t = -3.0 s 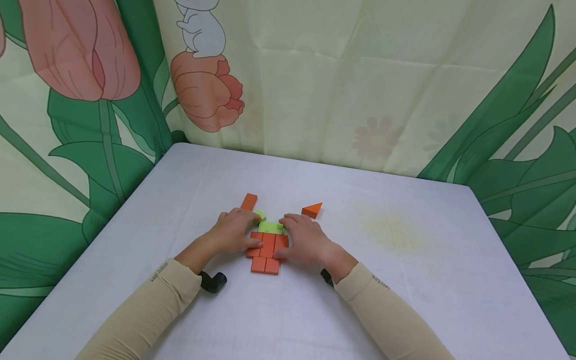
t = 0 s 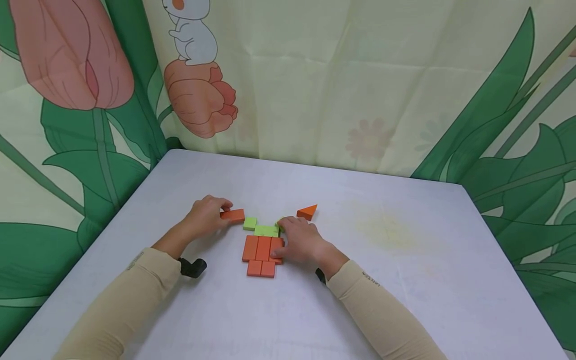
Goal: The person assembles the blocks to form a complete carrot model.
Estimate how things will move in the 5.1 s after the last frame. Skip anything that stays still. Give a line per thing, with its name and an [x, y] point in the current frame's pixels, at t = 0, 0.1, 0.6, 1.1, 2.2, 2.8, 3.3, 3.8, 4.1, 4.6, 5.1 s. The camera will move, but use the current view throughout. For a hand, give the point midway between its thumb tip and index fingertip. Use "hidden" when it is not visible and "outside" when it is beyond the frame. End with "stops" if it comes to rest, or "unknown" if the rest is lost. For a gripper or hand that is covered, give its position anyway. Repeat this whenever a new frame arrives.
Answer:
orange rectangular block: [232, 216] [234, 215] [241, 210] [238, 216] [260, 274] [261, 285] stops
left hand: [232, 215] [235, 213] [241, 210] [239, 216] [260, 275] [262, 285] [262, 274] [262, 275] [264, 273] [254, 233] [260, 226]

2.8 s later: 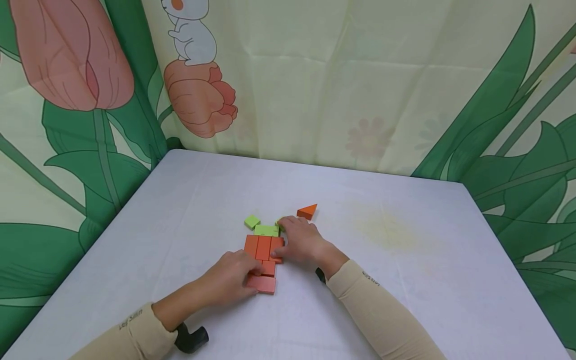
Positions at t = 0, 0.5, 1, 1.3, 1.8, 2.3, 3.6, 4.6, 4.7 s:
left hand: [262, 285] [261, 273] [262, 274] [264, 272] [254, 233] [260, 226] [264, 240] stops

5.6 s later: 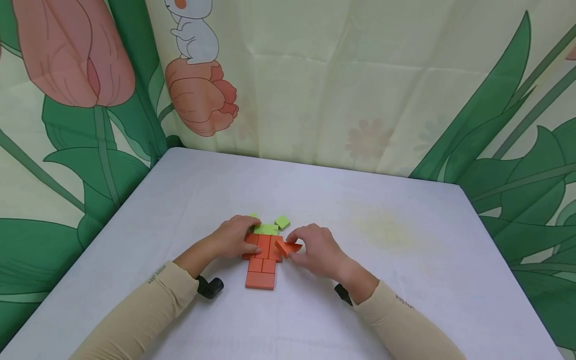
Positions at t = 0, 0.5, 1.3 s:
orange triangular block: [288, 248] [270, 285] [259, 292]
right hand: [290, 250] [272, 288] [260, 295]

